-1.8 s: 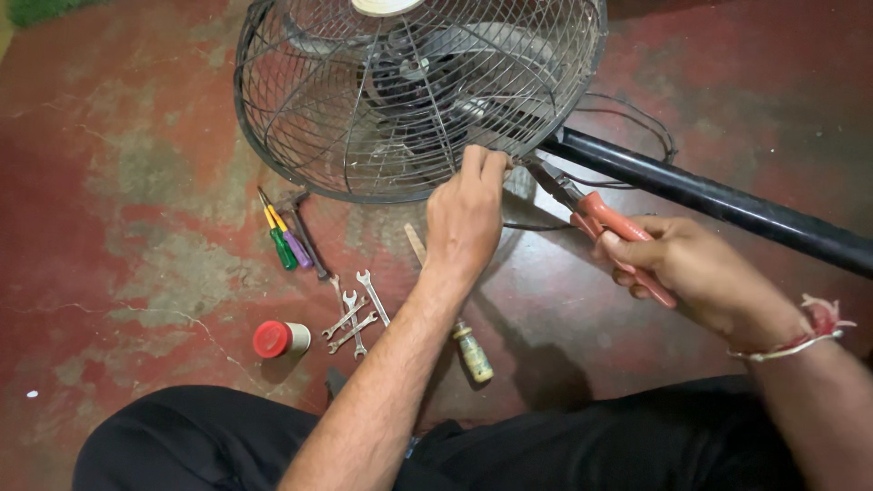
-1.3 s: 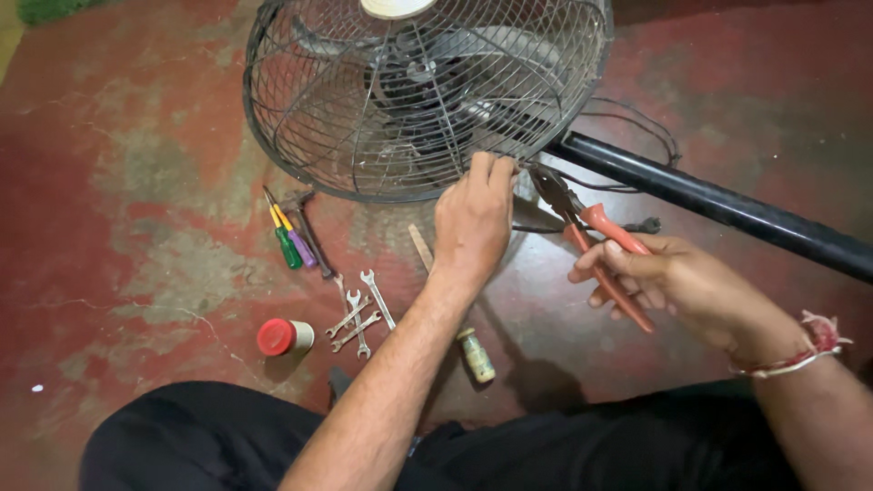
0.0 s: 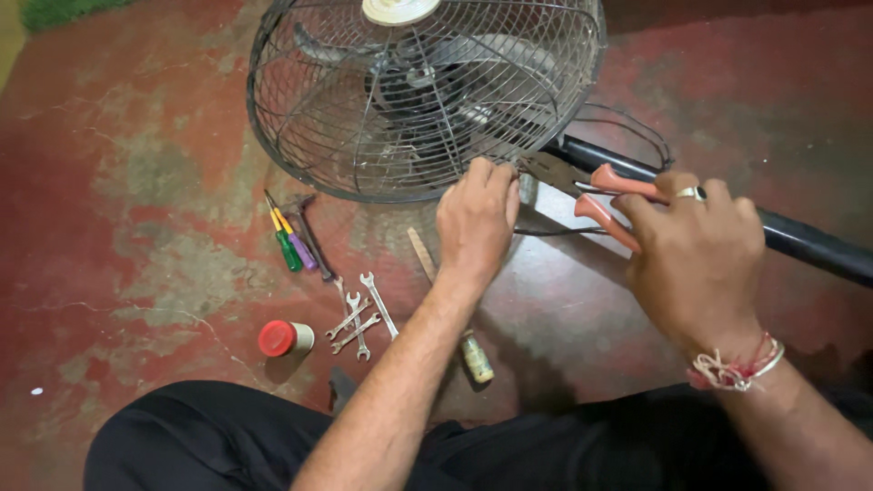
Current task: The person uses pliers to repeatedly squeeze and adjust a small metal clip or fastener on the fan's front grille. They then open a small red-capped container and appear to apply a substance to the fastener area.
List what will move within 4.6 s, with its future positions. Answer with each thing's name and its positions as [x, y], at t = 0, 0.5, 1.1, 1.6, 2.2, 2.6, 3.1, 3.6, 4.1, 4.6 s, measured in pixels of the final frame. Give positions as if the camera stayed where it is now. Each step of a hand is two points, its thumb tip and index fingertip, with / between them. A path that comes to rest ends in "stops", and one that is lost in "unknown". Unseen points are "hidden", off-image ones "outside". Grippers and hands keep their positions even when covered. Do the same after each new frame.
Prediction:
red-handled pliers: [593, 192] [596, 216] [578, 211] [581, 206] [592, 213] [595, 218] [592, 219] [604, 207] [597, 218] [595, 217]
left hand: [519, 185]/[513, 173] [503, 168]/[502, 154] [512, 175]/[503, 165] [508, 166]/[501, 161] [508, 172]/[506, 158] [525, 187]/[505, 176] [525, 184]/[509, 197] [519, 231]/[516, 227] [518, 189]/[515, 178] [518, 179]/[522, 181]
right hand: [618, 218]/[627, 211] [606, 263]/[597, 245] [583, 246]/[570, 231] [615, 254]/[591, 218] [603, 258]/[601, 236] [608, 260]/[596, 232] [610, 259]/[604, 228] [617, 250]/[612, 233] [611, 260]/[602, 241] [617, 262]/[600, 238]

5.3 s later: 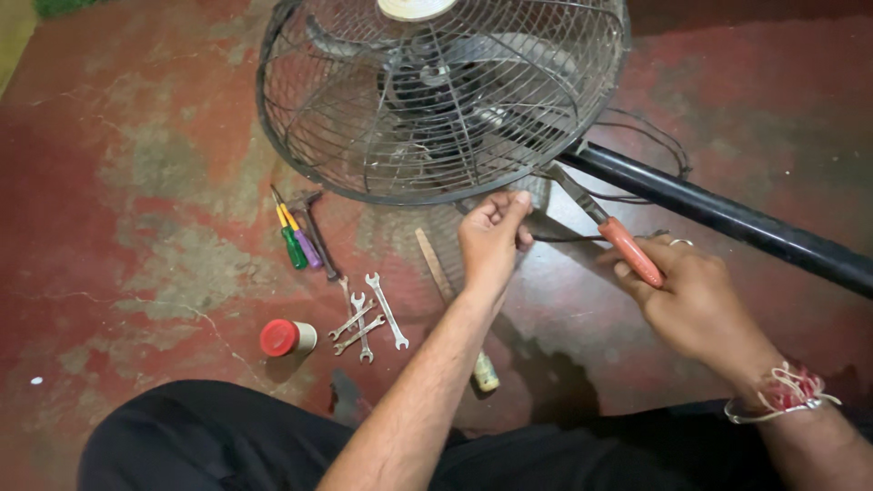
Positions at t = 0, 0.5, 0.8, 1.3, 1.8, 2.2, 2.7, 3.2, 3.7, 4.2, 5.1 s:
red-handled pliers: [608, 226] [587, 253] [565, 263] [577, 239] [587, 248] [588, 242] [592, 230] [593, 230] [584, 237] [588, 227] [602, 231]
left hand: [521, 198]/[525, 204] [403, 232]/[407, 230] [379, 248]/[387, 249] [382, 231]/[386, 238] [519, 199]/[507, 181] [534, 183]/[523, 185] [531, 184]/[522, 186] [527, 181]/[516, 186] [527, 183]/[516, 186] [520, 182]/[509, 190] [528, 194]/[522, 189]
right hand: [618, 269]/[608, 251] [597, 297]/[591, 268] [585, 304]/[579, 284] [601, 287]/[603, 266] [601, 272]/[581, 272] [596, 274]/[574, 259] [599, 273]/[593, 253] [603, 274]/[589, 237] [592, 271]/[580, 247] [632, 273]/[598, 215] [609, 273]/[599, 269]

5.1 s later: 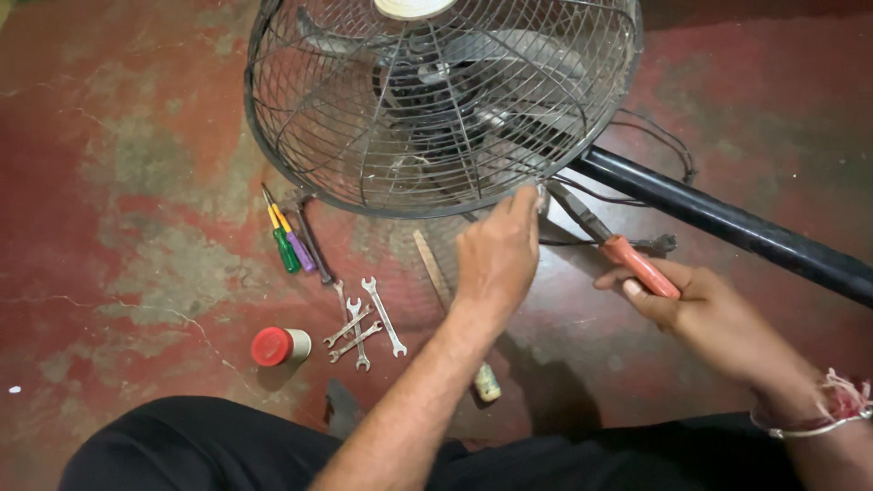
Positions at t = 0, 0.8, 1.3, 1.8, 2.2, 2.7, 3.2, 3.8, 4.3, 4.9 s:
red-handled pliers: [612, 244] [610, 254] [626, 240] [619, 240] [623, 234] [618, 240] [603, 243] [596, 272] [591, 261] [587, 256]
left hand: [536, 205]/[531, 200] [539, 200]/[536, 193] [541, 198]/[537, 193] [545, 198]/[541, 196] [542, 196]/[537, 199] [549, 189]/[558, 182] [545, 184]/[552, 189] [535, 203]/[529, 186] [536, 171]/[539, 153] [554, 184]/[548, 179]
right hand: [621, 288]/[609, 283] [633, 270]/[602, 292] [636, 288]/[623, 265] [623, 284]/[605, 276] [660, 285]/[635, 250] [631, 296]/[622, 292] [616, 302]/[616, 281] [626, 285]/[572, 282] [620, 270]/[566, 271] [611, 270]/[574, 280]

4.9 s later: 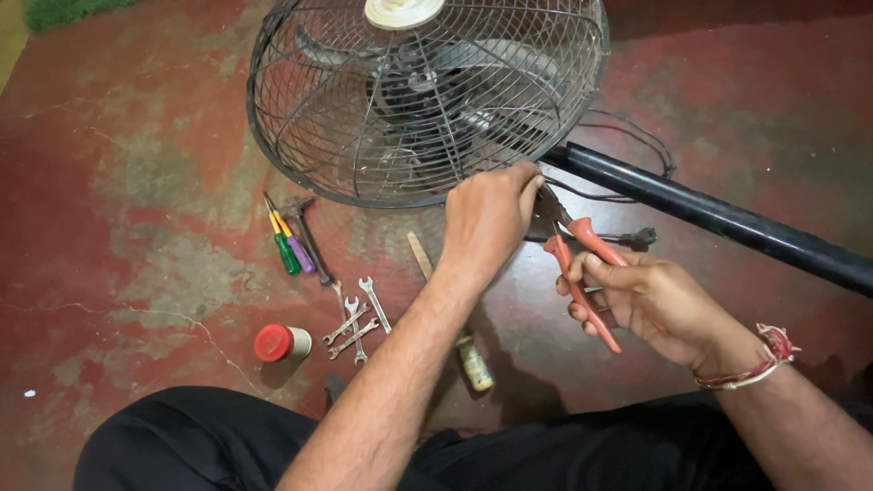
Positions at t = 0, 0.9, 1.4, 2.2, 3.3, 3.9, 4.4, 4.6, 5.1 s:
red-handled pliers: [573, 245] [593, 220] [596, 218] [595, 225] [601, 241] [590, 236] [594, 240] [592, 236] [587, 231]
left hand: [539, 178]/[534, 174] [529, 175]/[512, 176] [539, 172]/[546, 177] [532, 183]/[538, 195] [529, 181]/[527, 179] [545, 168]/[538, 173] [532, 210]/[520, 191] [525, 199]/[520, 187] [514, 197]/[510, 190]
right hand: [596, 258]/[562, 269] [603, 261]/[609, 245] [607, 261]/[614, 243] [603, 267]/[604, 269] [605, 277]/[587, 262] [614, 273]/[607, 244] [622, 285]/[597, 244] [621, 282]/[599, 244] [613, 276]/[594, 245]

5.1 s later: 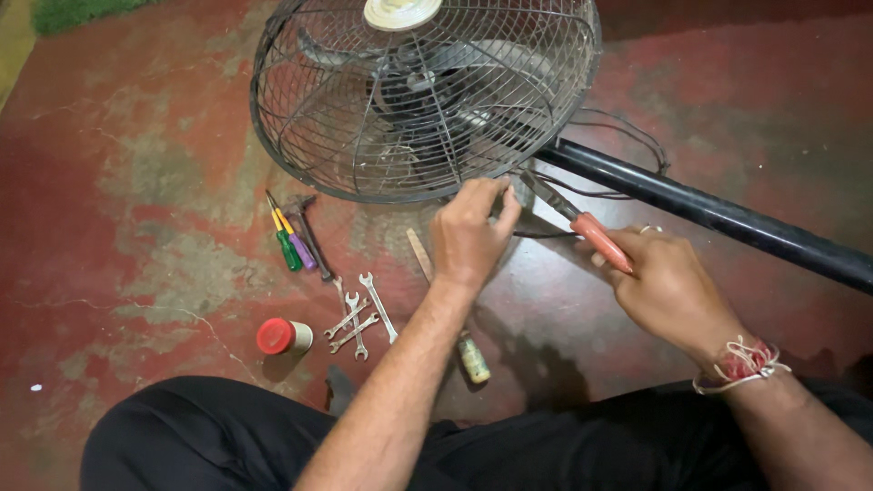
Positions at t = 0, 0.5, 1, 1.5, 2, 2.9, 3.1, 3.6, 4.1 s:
red-handled pliers: [580, 221] [586, 223] [567, 250] [506, 280] [505, 273] [553, 244] [559, 236] stops
small metal bolt: [510, 183] [526, 212] [425, 226] [403, 253] [397, 253] hidden hidden hidden hidden
left hand: [508, 188]/[505, 181] [527, 212]/[522, 208] [420, 227]/[422, 224] [396, 257]/[394, 254] [392, 257]/[387, 254] [496, 204]/[505, 164] [491, 199]/[499, 151] [485, 191]/[498, 148] [486, 187]/[500, 150]
right hand: [605, 264]/[587, 234] [595, 266]/[581, 255] [577, 289]/[569, 268] [520, 314]/[513, 293] [517, 306]/[514, 287] [570, 256]/[539, 250] [575, 250]/[544, 243] [571, 244]/[535, 244] [569, 245]/[541, 254]

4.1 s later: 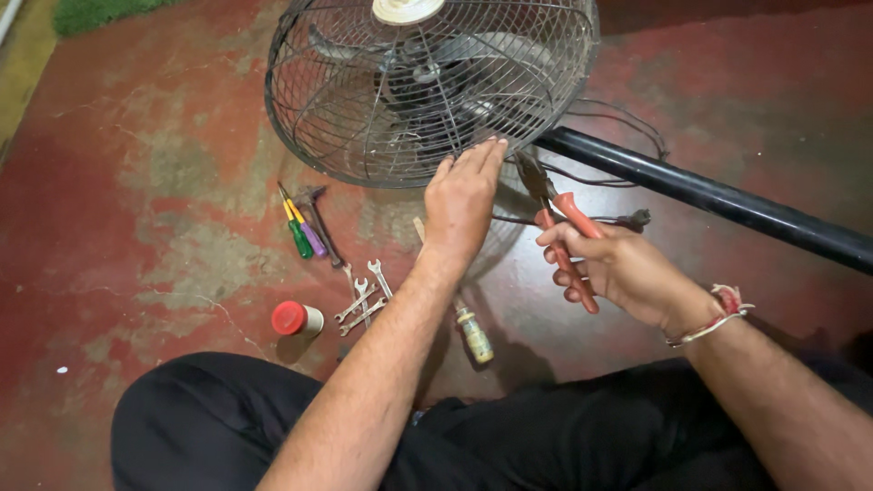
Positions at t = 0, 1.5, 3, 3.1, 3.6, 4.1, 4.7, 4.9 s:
red-handled pliers: [557, 221] [565, 222] [560, 230] [560, 231] [558, 223] [572, 210] stops
right hand: [565, 229]/[538, 240] [562, 254]/[551, 254] [575, 246]/[544, 247] [579, 243]/[542, 243] [586, 230]/[542, 226] [586, 242]/[591, 213] [596, 260]/[579, 236] [586, 262]/[576, 254]

